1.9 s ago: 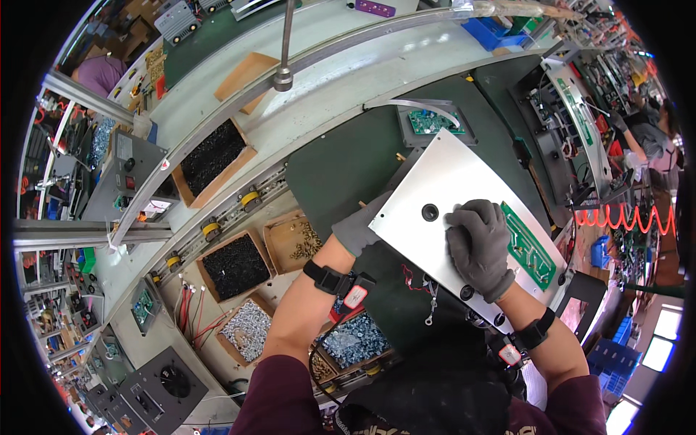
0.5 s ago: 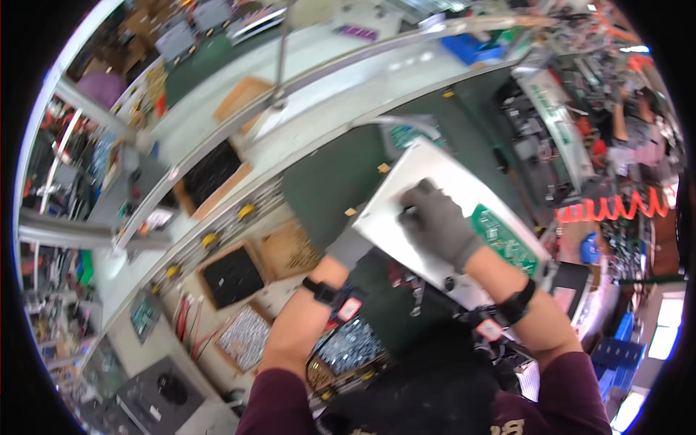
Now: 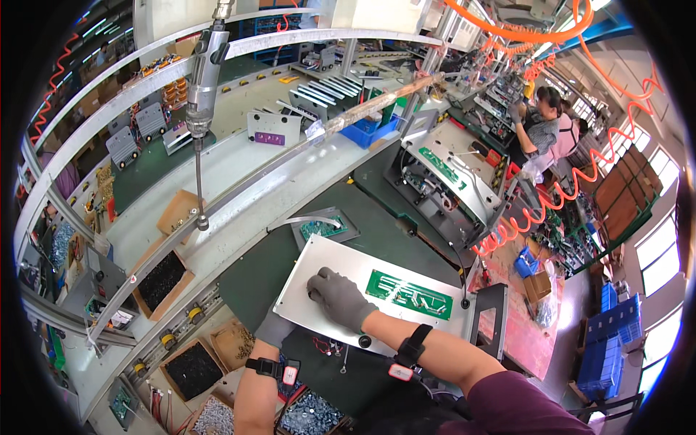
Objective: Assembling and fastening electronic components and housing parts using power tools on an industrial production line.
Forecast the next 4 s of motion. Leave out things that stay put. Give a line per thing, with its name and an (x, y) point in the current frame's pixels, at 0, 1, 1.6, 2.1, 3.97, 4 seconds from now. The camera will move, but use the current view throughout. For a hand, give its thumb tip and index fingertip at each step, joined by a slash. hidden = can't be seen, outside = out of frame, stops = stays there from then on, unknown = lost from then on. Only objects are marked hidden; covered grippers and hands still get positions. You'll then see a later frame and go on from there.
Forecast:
metal chassis with green circuit board: (381, 302) (382, 309) (396, 314) (413, 317) (398, 336) (406, 337)
left hand: (300, 297)/(299, 282) (257, 299)/(271, 294) (270, 282)/(276, 288) (403, 413)/(393, 408) (466, 373)/(464, 359) (475, 372)/(473, 358)
right hand: (316, 296)/(315, 291) (491, 266)/(494, 217) (483, 310)/(482, 287) (438, 207)/(415, 189) (441, 368)/(431, 367) (450, 370)/(440, 369)

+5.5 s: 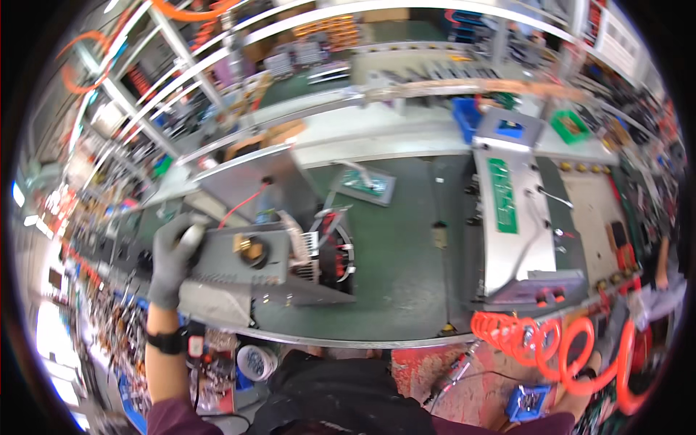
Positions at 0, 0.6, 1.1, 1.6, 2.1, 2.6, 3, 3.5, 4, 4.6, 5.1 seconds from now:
metal chassis with green circuit board: (272, 234) (291, 234) (300, 263) stops
gray louvered vent panel: hidden (506, 415) (166, 142) (184, 186) (244, 195) (234, 200) (224, 198) (226, 195) (223, 203) stops
left hand: (198, 228)/(205, 229) (203, 235)/(216, 222) (121, 309)/(164, 268) (131, 198)/(154, 172) (200, 189)/(225, 189) (196, 189)/(224, 186) (190, 190)/(215, 185) (212, 227)/(221, 225) (267, 291)/(264, 273) (235, 284)/(234, 270) (248, 257)/(249, 251)
right hand: (599, 337)/(605, 340) (551, 427)/(564, 407) (128, 337)/(138, 299) (168, 155)/(220, 98) (282, 160)/(304, 138) (290, 169)/(302, 146) (282, 175)/(292, 138) (361, 159)/(369, 134) unknown

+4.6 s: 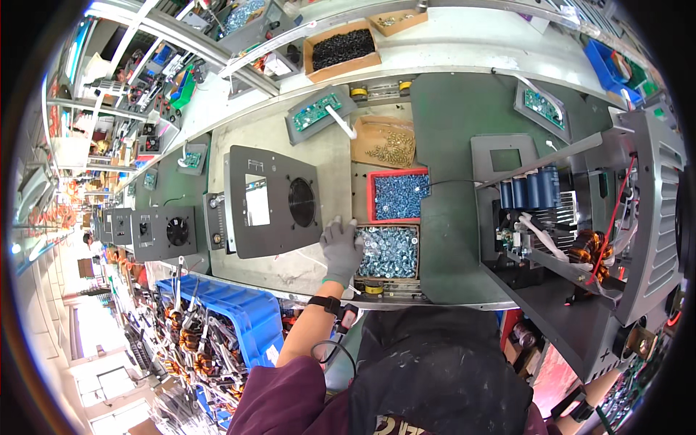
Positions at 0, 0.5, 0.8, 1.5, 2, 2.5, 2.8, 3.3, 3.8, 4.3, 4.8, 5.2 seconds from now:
left hand: (360, 239)/(355, 219) (366, 195)/(363, 184) (369, 226)/(364, 212) (365, 184)/(362, 175) (355, 176)/(343, 167) (365, 172)/(365, 166) (360, 180)/(362, 175) (335, 176)/(347, 169) (356, 182)/(370, 177) (364, 218)/(365, 207) (364, 170)/(365, 161) (343, 181)/(340, 171)
right hand: (621, 366)/(627, 359) (610, 369)/(616, 363) (611, 363)/(616, 358) (614, 352)/(617, 348) (615, 351)/(618, 347) (617, 350)/(619, 347) (616, 351)/(618, 348) (619, 350)/(619, 348) (604, 373)/(604, 370) (491, 343)/(488, 338) (408, 254)/(405, 247) (385, 203)/(384, 198)

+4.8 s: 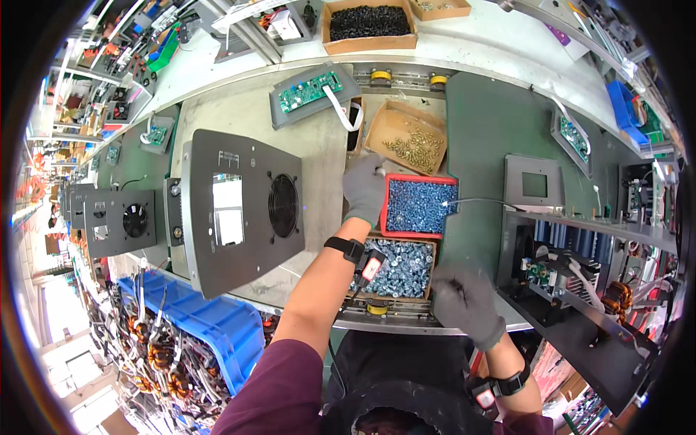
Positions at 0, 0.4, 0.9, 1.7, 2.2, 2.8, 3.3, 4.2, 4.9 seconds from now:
red and gray pneumatic screwdriver: hidden hidden hidden hidden hidden hidden hidden (588, 338) (570, 382)
small black screws: (358, 189) (350, 185) (337, 292) (346, 277) (342, 287) (344, 261) (366, 249) hidden hidden
left hand: (376, 169)/(379, 159) (357, 182)/(352, 168) (347, 288)/(347, 278) (349, 269)/(351, 260) (343, 279)/(346, 270) (330, 247)/(347, 243) (343, 238)/(376, 230) (459, 314)/(456, 313) (560, 376)/(556, 373)
right hand: (443, 287)/(439, 278) (411, 218)/(409, 211) (357, 228)/(349, 226) (363, 224)/(358, 219) (361, 226)/(345, 227) (370, 221)/(358, 215) (386, 246)/(379, 239) (555, 352)/(557, 344) (554, 400)/(565, 370)

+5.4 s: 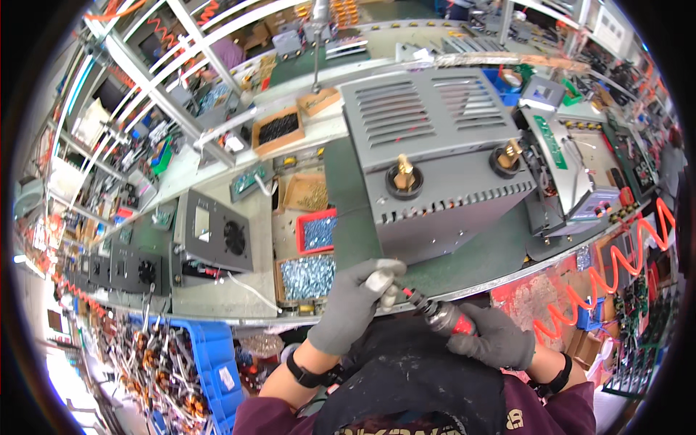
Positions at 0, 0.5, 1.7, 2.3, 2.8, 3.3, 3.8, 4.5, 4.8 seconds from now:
red and gray pneumatic screwdriver: (448, 318) (515, 264) (478, 313) (395, 310) (391, 305) (411, 294) (408, 277) (397, 332) (425, 336)
left hand: (387, 269)/(399, 267) (364, 152)/(380, 164) (350, 188)/(368, 181) (342, 215)/(356, 217) (342, 210)/(356, 203) (336, 172)/(377, 183) (376, 167)/(388, 185) (363, 246)/(377, 243) (384, 266)/(395, 272)
right hand: (447, 346)/(454, 325) (505, 313)/(503, 262) (453, 384)/(474, 308) (383, 353)/(407, 305) (374, 347)/(405, 300) (385, 334)/(418, 293) (380, 314)/(422, 281) (376, 367)/(403, 326) (411, 354)/(420, 329)

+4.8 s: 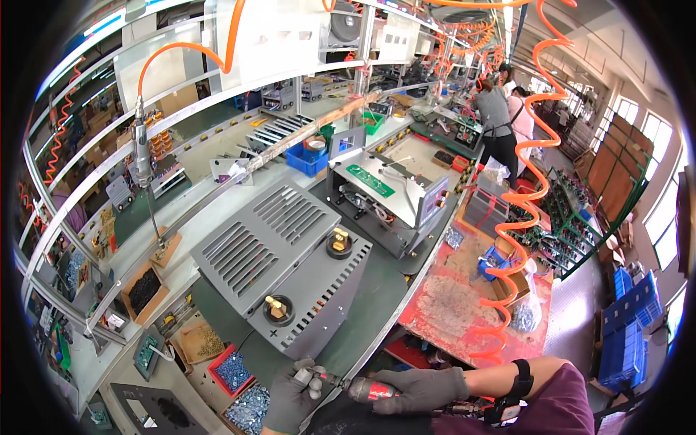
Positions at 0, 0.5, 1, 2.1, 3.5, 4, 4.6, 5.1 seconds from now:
metal chassis with green circuit board: (302, 288) (302, 288) (302, 288) (302, 288) (302, 288) (302, 288) (336, 323) (373, 343)
gray louvered vent panel: (264, 239) (264, 239) (264, 239) (264, 239) (264, 239) (264, 239) (300, 282) (452, 379)
red and gray pneumatic screwdriver: (373, 390) (403, 379) (422, 362) (408, 265) (465, 283) hidden hidden hidden
left hand: (304, 368)/(314, 366) (343, 344)/(349, 341) (360, 322)/(370, 315) (235, 339)/(251, 341) (203, 368)/(203, 360) (209, 363)/(205, 360) (253, 312)/(251, 294) (362, 380)/(359, 365)
right hand: (376, 408)/(368, 388) (414, 393)/(405, 377) (437, 376)/(423, 365) (419, 289)/(406, 274) (458, 290)/(453, 287) (435, 308)/(441, 296) (379, 263)/(370, 264) (460, 333)/(448, 324)

